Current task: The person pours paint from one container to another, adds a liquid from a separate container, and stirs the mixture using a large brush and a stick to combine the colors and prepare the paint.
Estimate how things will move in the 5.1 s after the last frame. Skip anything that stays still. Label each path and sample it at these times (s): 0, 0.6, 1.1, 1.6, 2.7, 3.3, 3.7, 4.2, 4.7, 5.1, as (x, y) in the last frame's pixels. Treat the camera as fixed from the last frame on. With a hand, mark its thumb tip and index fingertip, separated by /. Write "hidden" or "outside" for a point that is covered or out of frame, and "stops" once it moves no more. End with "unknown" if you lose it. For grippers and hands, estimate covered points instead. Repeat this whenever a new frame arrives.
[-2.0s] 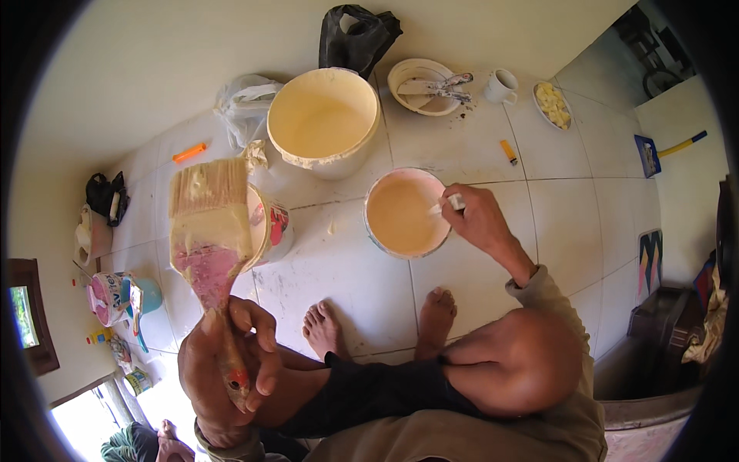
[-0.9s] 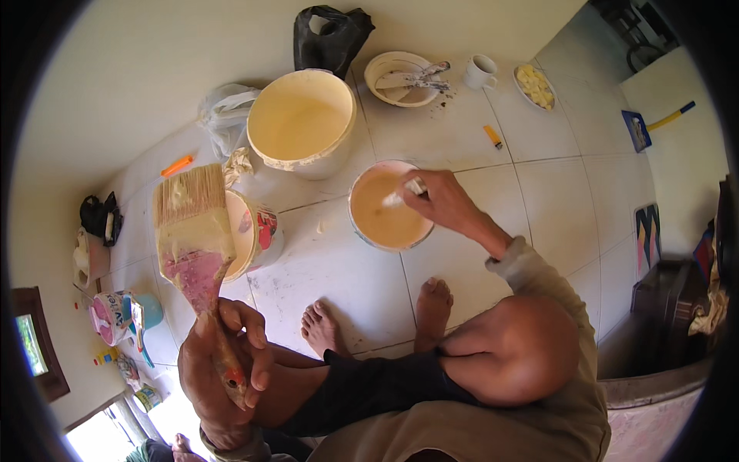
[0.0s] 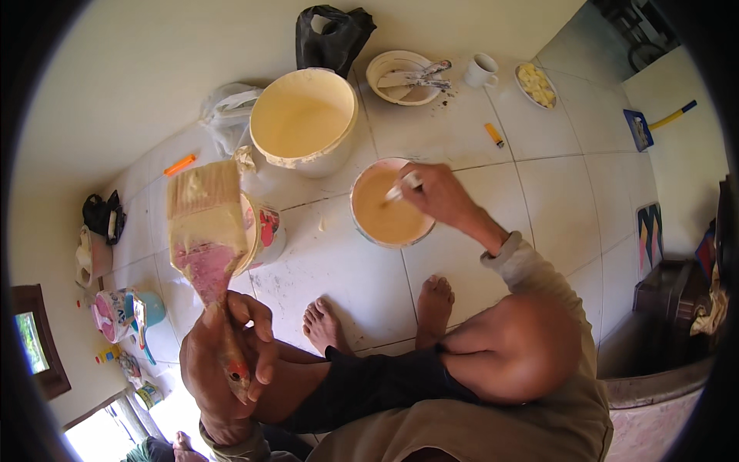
wide paintbrush with pink handle: (209, 254) (217, 255) (220, 249) (224, 253) (234, 249) (235, 244) (240, 249) (245, 251) (221, 250) (241, 250)
white stirring stick: (400, 189) (408, 182) (396, 193) (414, 213) (405, 207) (401, 186) (423, 190) (409, 176) (400, 202) (415, 176)
left hand: (194, 307)/(239, 316) (197, 304)/(245, 314) (207, 302)/(255, 313) (208, 300)/(260, 312) (220, 295)/(267, 311) (218, 289)/(263, 306) (226, 292)/(268, 310) (227, 298)/(270, 314) (209, 299)/(255, 311) (222, 298)/(268, 312)
right hand: (404, 192)/(405, 188) (413, 187)/(414, 183) (405, 195)/(410, 187) (414, 202)/(417, 195) (406, 191)/(409, 185) (408, 189)/(410, 185) (415, 192)/(422, 188) (414, 179)/(419, 176) (409, 195)/(419, 189) (415, 178)/(422, 175)

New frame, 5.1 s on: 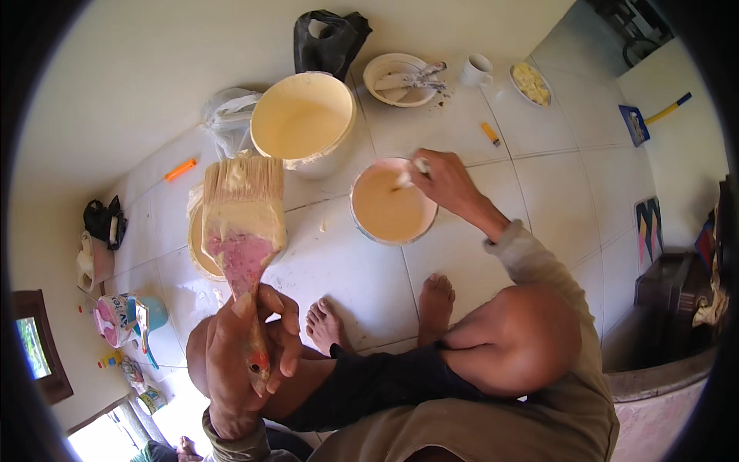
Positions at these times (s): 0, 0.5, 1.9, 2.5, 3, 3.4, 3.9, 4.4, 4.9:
white stirring stick: (410, 174) (390, 203) (406, 173) (387, 195) (420, 194) (396, 186) (419, 186) (393, 182) (423, 182)
left hand: (224, 293)/(269, 307) (222, 289)/(268, 304) (227, 285)/(268, 304) (225, 279)/(268, 296) (230, 279)/(273, 294) (226, 289)/(273, 306) (229, 293)/(276, 312) (234, 284)/(277, 300) (233, 284)/(277, 303)
right hand: (410, 177)/(417, 173) (398, 195)/(403, 187) (401, 175)/(406, 171) (397, 188)/(399, 181) (413, 187)/(417, 184) (401, 182)/(402, 177) (414, 186)/(418, 179) (398, 180)/(401, 171) (418, 176)/(422, 175)

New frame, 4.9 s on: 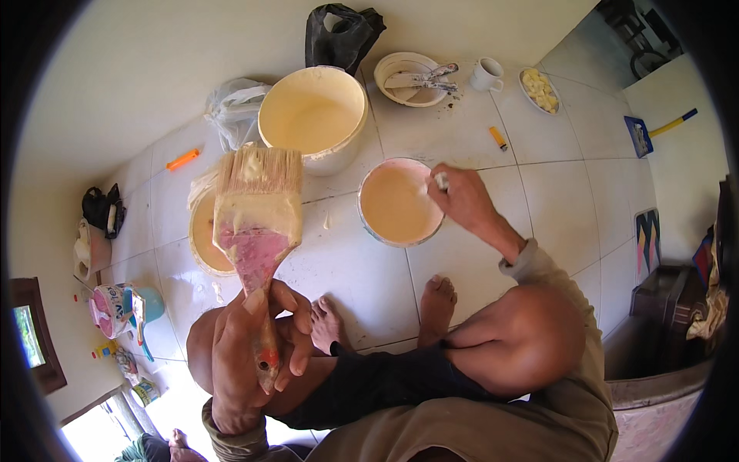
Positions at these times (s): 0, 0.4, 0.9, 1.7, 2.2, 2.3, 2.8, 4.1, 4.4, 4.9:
wide paintbrush with pink handle: (256, 240) (248, 239) (241, 240) (87, 258) (163, 232) (163, 231) (162, 225) (233, 152) (244, 145) (256, 134)
white stirring stick: (433, 185) (414, 200) (421, 201) (442, 188) stops
paint bucket with red label and brushes inside: (208, 231) (208, 231) (208, 231) (208, 231) (236, 228) (238, 226) (239, 234) (333, 224) (339, 220) (349, 217)
left hand: (242, 285)/(286, 305) (234, 283)/(280, 300) (228, 285)/(271, 302) (110, 308)/(121, 293) (191, 239)/(190, 244) (195, 236)/(192, 244) (202, 245)/(195, 246) (279, 217)/(262, 217) (284, 218)/(273, 207) (296, 205)/(272, 200)
right hand: (429, 178)/(432, 178) (424, 186)/(429, 185) (430, 186)/(433, 185) (463, 202)/(472, 212) (306, 278)/(316, 269) (270, 255)/(286, 246) (271, 246)/(286, 241) (393, 245)/(386, 251) (397, 244)/(389, 248) (398, 243)/(387, 246)

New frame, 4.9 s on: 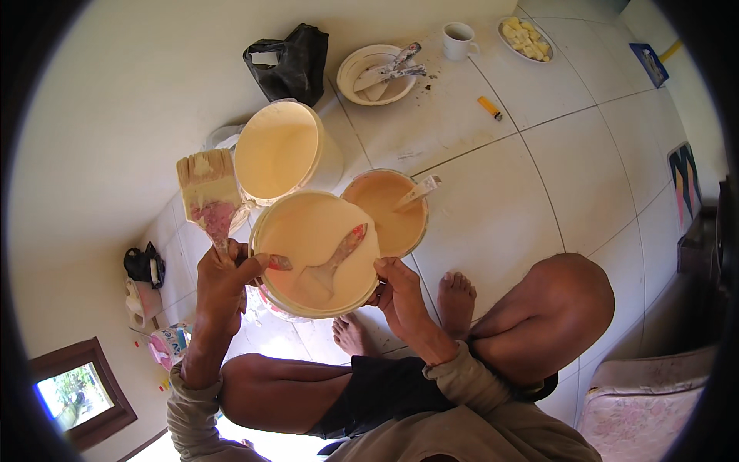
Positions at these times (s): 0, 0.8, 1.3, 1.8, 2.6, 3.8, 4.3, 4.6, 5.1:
wide paintbrush with pink handle: (214, 210) (208, 240) (186, 260) (187, 273) (180, 328) (195, 320) (196, 315) (201, 313) (208, 314)
white stirring stick: (417, 192) (417, 192) (417, 192) (417, 192) (401, 191) (420, 215) (397, 193) (390, 201) (418, 222)
paint bucket with red label and brushes inside: (315, 254) (288, 270) (239, 270) (222, 293) stops
left hand: (265, 257)/(245, 258) (248, 279)/(241, 274) (222, 274)/(218, 275) (202, 284)/(209, 280) (180, 366)/(221, 358) (199, 350)/(227, 367) (201, 349)/(232, 363) (204, 348)/(235, 362) (209, 346)/(252, 344)
right hand: (380, 261)/(371, 265) (345, 278)/(353, 278) (275, 273)/(286, 266) (492, 259)/(481, 215) (401, 194)/(405, 186) (419, 201)/(422, 199) (402, 194)/(406, 190) (400, 201)/(401, 197) (412, 213)/(414, 206)

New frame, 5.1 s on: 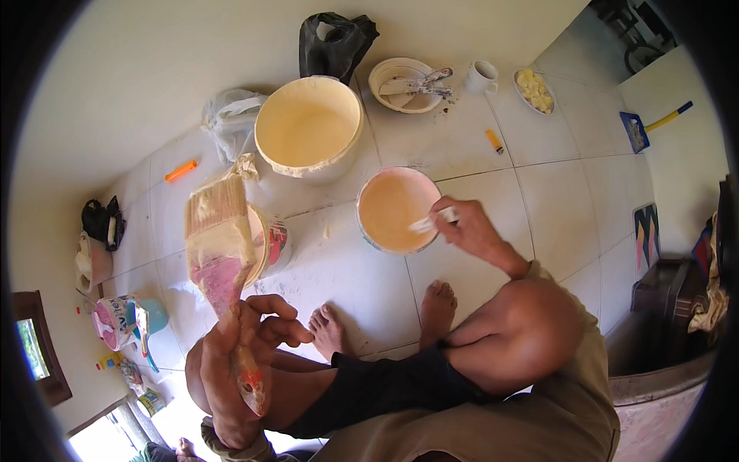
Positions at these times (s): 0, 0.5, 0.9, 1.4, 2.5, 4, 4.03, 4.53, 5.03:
white stirring stick: (431, 221) (402, 211) (413, 184) (419, 188) (418, 186) (432, 198) (434, 202) (421, 194) (407, 205)
left hand: (217, 313)/(274, 316) (225, 315)/(265, 340) (222, 319)/(262, 345) (228, 320)/(270, 343) (222, 321)/(263, 347) (229, 322)/(274, 339) (232, 322)/(277, 339) (216, 329)/(261, 347) (223, 327)/(270, 337)
right hand: (427, 211)/(429, 206) (406, 212)/(405, 205) (413, 187)/(414, 181) (414, 190)/(417, 181) (423, 182)/(426, 182) (430, 190)/(435, 188) (432, 190)/(439, 186) (424, 190)/(428, 189) (411, 200)/(415, 199)

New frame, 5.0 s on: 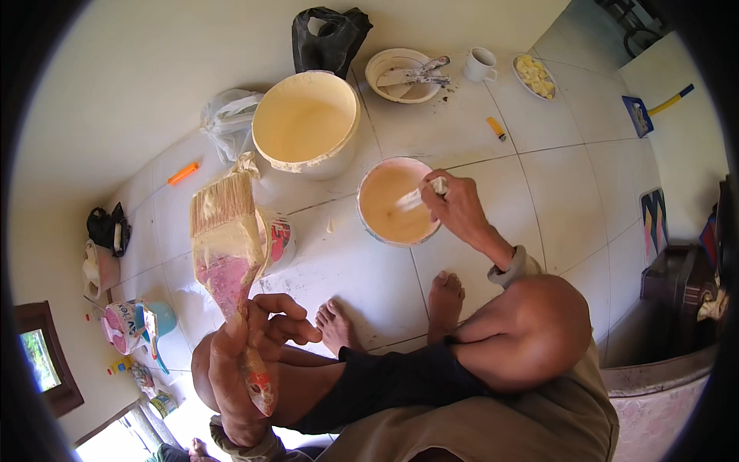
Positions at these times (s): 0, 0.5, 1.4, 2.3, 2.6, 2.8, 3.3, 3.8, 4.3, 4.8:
white stirring stick: (418, 195) (426, 203) (439, 189) (425, 184) (425, 190) (425, 210) (443, 190) (421, 188) (427, 209) (433, 187)
left hand: (226, 322)/(275, 332) (227, 309)/(281, 328) (222, 313)/(266, 341) (225, 313)/(268, 340) (227, 310)/(268, 333) (219, 319)/(262, 340) (230, 311)/(272, 340) (219, 315)/(278, 320) (220, 311)/(273, 320) (223, 311)/(276, 330)
right hand: (422, 190)/(426, 189) (426, 196)/(431, 196) (431, 182)/(438, 178) (426, 183)/(431, 184) (429, 186)/(435, 184) (425, 202)/(430, 200) (437, 184)/(444, 180) (425, 185)/(428, 184) (429, 201)/(434, 197) (431, 185)/(436, 179)

